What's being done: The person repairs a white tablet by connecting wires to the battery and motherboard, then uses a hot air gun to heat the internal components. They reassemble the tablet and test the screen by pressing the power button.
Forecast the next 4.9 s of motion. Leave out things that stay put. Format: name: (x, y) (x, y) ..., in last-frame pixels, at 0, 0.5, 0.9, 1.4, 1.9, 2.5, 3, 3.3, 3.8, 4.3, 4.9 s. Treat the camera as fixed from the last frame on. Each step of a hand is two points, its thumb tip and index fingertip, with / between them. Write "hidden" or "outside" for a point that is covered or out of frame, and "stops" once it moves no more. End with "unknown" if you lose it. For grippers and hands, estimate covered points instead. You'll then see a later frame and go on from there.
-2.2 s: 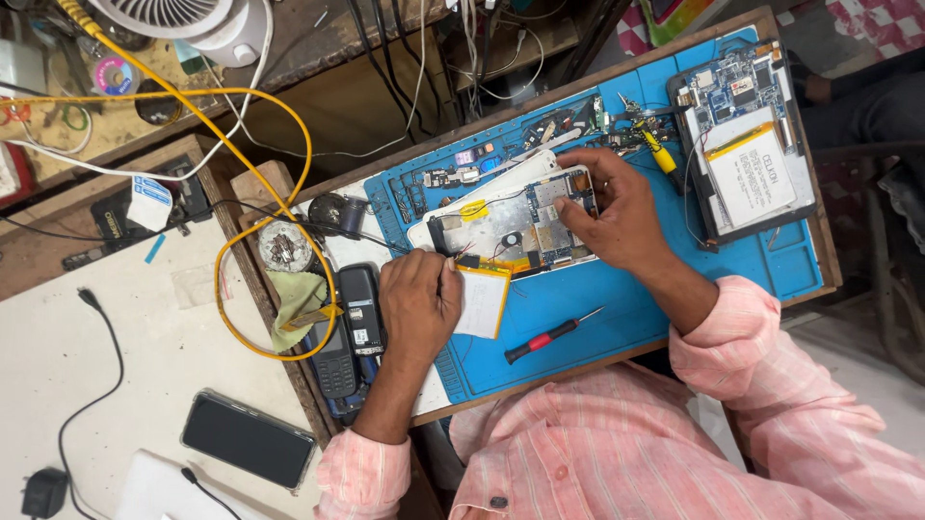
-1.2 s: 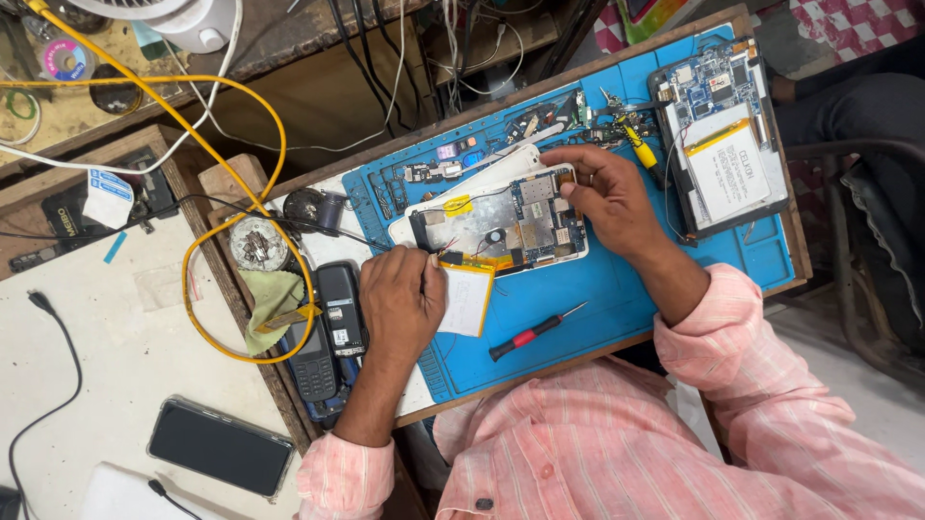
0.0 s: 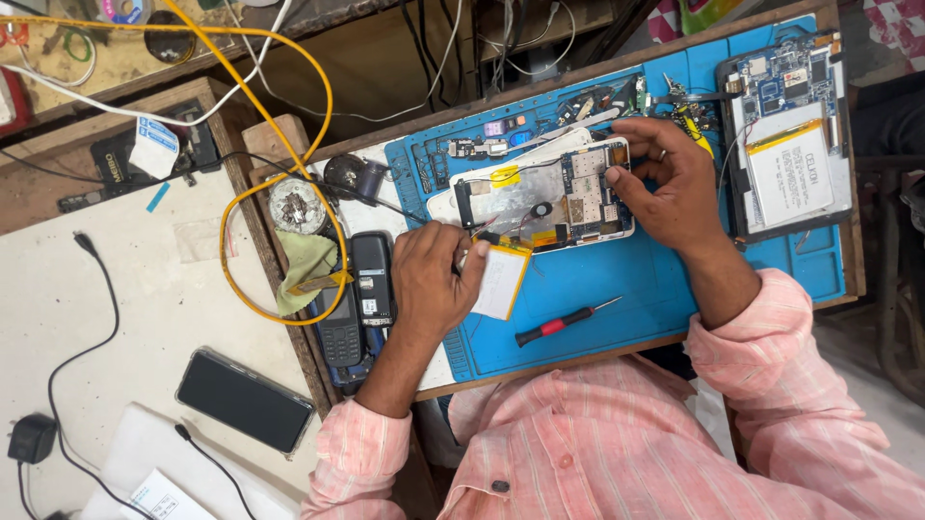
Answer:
silver battery with yellow tape: (499, 280) (496, 268) (458, 264) (366, 292) (358, 297) (366, 281) (383, 281) (395, 270) (441, 262) (500, 222) (502, 269)
small black speaker with thin wires: (541, 209) (541, 209) (541, 209) (541, 209) (541, 209) hidden hidden hidden (728, 249) (723, 256) (723, 256)
left hand: (484, 243)/(466, 245) (525, 294)/(457, 210) (476, 274)/(437, 214) (329, 270)/(330, 235) (299, 271)/(407, 221) (348, 292)/(395, 205) (384, 273)/(410, 204) (410, 267)/(422, 205) (483, 286)/(434, 199) (511, 255)/(485, 184) (513, 293)/(480, 232)
right hand: (610, 170)/(620, 124) (605, 167)/(614, 119) (600, 164)/(610, 115) (584, 192)/(603, 128) (551, 223)/(548, 183) (534, 225)/(532, 209) (529, 210)/(510, 184) (520, 203)/(525, 193) (703, 240)/(712, 227) (679, 239)/(691, 208) (559, 274)/(569, 234)

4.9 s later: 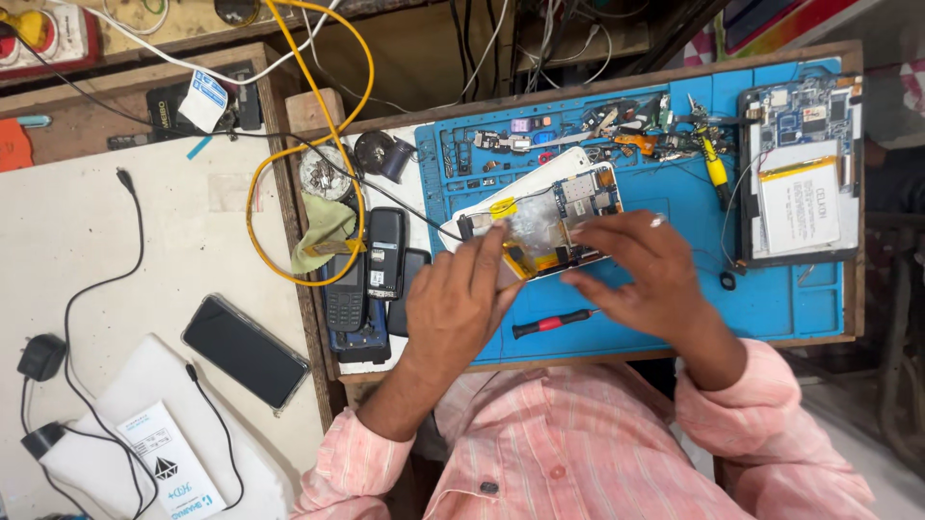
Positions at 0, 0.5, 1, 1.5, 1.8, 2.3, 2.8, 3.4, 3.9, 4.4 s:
silver battery with yellow tape: (512, 263) (514, 293) (509, 299) (490, 281) (483, 276) (419, 307) (498, 254) (465, 204) (469, 234) (476, 241)
yellow soldering iron: hidden hidden hidden outside outside (587, 73) (725, 216) (686, 219) stops
left hand: (519, 289)/(496, 223) (535, 326)/(512, 230) (521, 279)/(519, 244) (481, 252)/(482, 237) (468, 247)/(479, 237) (411, 263)/(420, 253) (527, 215)/(516, 213) (489, 222)/(483, 211) (513, 286)/(510, 249) (477, 271)/(460, 220)
right hand: (566, 276)/(581, 237) (555, 265)/(560, 254) outside outside outside (675, 147)/(682, 109) (764, 283)/(766, 250) (731, 273)/(729, 244) (727, 276)/(724, 251) (727, 275)/(723, 252)

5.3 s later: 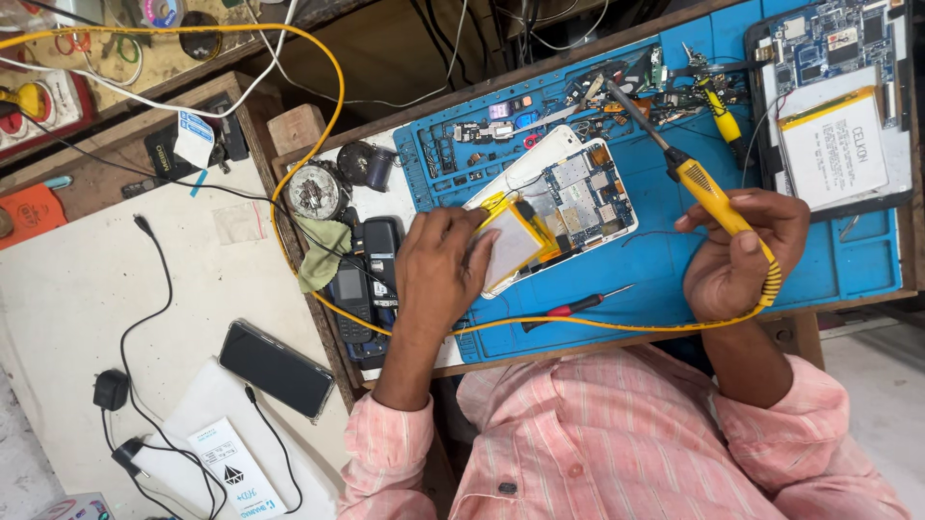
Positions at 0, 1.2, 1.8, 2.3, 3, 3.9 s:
silver battery with yellow tape: (509, 243) (544, 246) (550, 250) (547, 248) (547, 251) (556, 251)
yellow soldering iron: (695, 179) (742, 198) (739, 242) (729, 243) (722, 234) (666, 244)
left hand: (493, 236)/(482, 215) (549, 211)/(548, 198) (547, 214)/(544, 201) (547, 212)/(548, 193) (546, 211)/(547, 197) (545, 216)/(545, 204)
right hand: (752, 234)/(748, 204) (781, 254)/(787, 214) (744, 276)/(787, 247) (729, 279)/(772, 247) (723, 259)/(751, 232) (670, 255)/(685, 236)

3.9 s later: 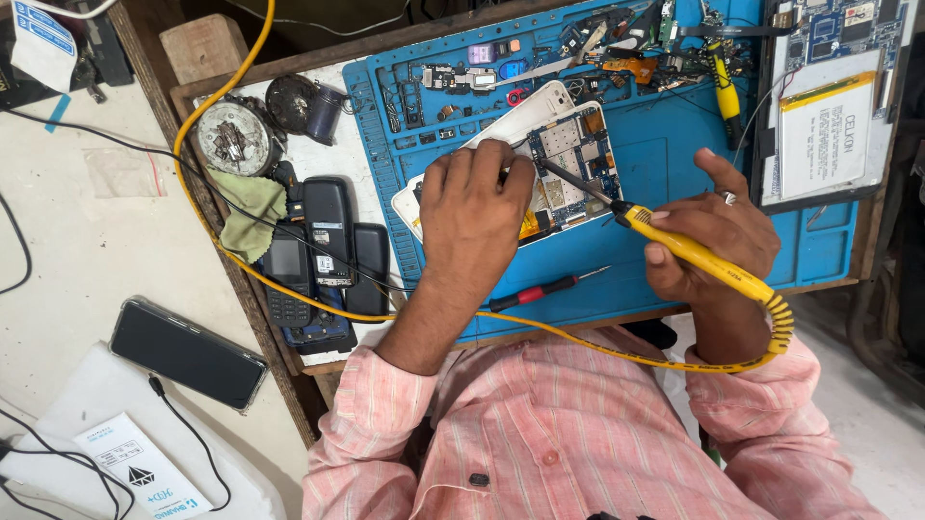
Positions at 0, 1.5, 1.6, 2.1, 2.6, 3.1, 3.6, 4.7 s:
yellow soldering iron: (645, 222) (678, 187) (674, 186) (663, 185) (661, 191) (656, 199) (652, 201) (696, 193)
left hand: (516, 182)/(517, 168) (530, 182)/(523, 168) stops
right hand: (650, 235)/(663, 214) (691, 203)/(698, 176) (685, 203)/(691, 176) (675, 199)/(680, 172) (671, 202)/(681, 177) (662, 212)/(665, 189) (654, 212)/(658, 190) (712, 218)/(723, 180)

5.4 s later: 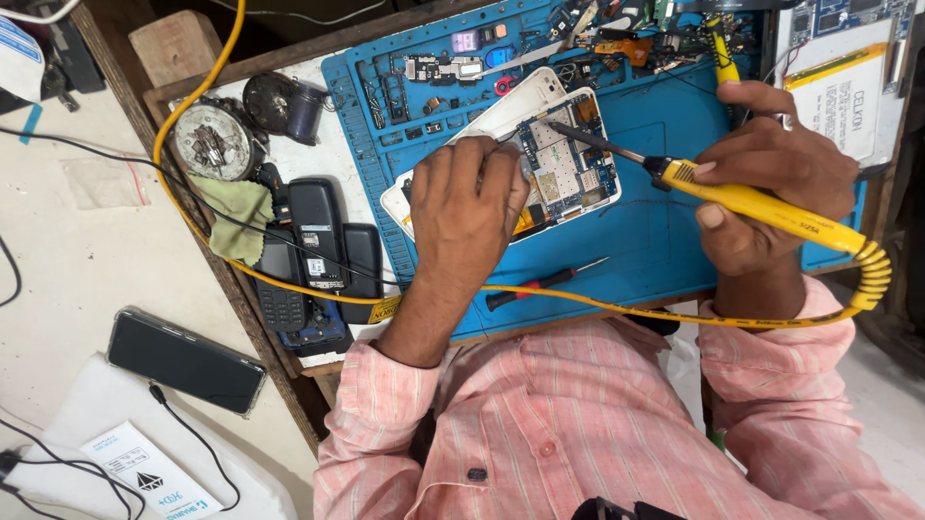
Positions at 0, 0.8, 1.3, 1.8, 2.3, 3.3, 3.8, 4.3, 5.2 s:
silver battery with yellow tape: (520, 220) (492, 206) (490, 210) (505, 217) (501, 218) (510, 221) stops
yellow soldering iron: (688, 176) (693, 165) (691, 164) (689, 168) (690, 168) (693, 170) (675, 190) (645, 193) (633, 204)
left hand: (517, 166)/(508, 152) (491, 168)/(461, 149) (477, 156)/(469, 144) (500, 154)/(495, 138) (505, 166)/(501, 156) (507, 159)/(508, 139) (513, 170)/(508, 152) stops
right hand: (702, 203)/(710, 165) (706, 194)/(718, 152) (699, 194)/(711, 155) (700, 194)/(710, 156) (699, 196)/(713, 158) (702, 202)/(718, 158) (684, 212)/(693, 179) (653, 208)/(656, 184) (638, 215)/(639, 197)

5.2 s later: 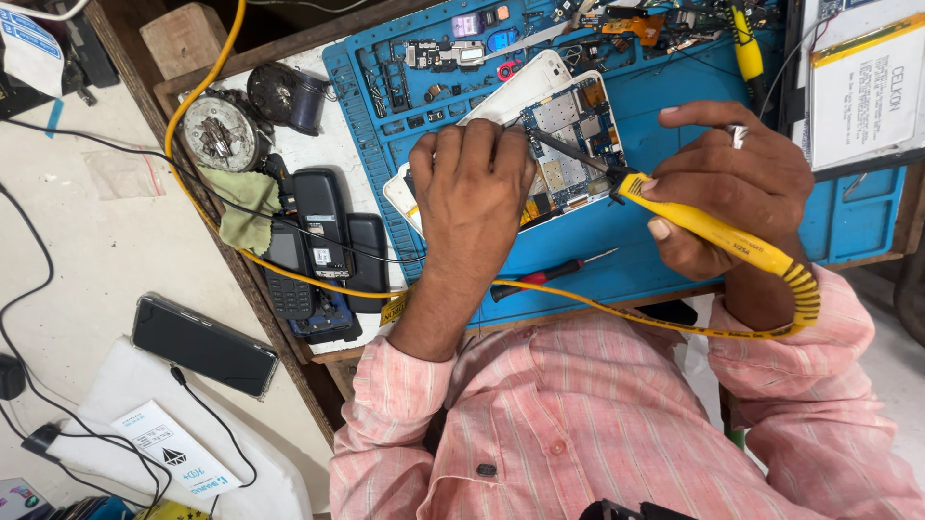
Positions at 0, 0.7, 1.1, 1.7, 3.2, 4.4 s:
silver battery with yellow tape: (526, 212) (526, 212) (524, 212) (521, 213) (522, 214) (496, 190)
yellow soldering iron: (645, 191) (658, 185) (648, 185) (642, 188) (672, 180) (804, 98)
left hand: (525, 154)/(514, 135) (526, 157)/(515, 138) (521, 149)/(511, 133) (518, 149)/(512, 131) (520, 154)/(517, 133) (510, 227)/(482, 151)
right hand: (649, 203)/(651, 184) (664, 202)/(671, 177) (656, 199)/(660, 178) (648, 202)/(653, 183) (676, 208)/(690, 174) (808, 151)/(859, 87)

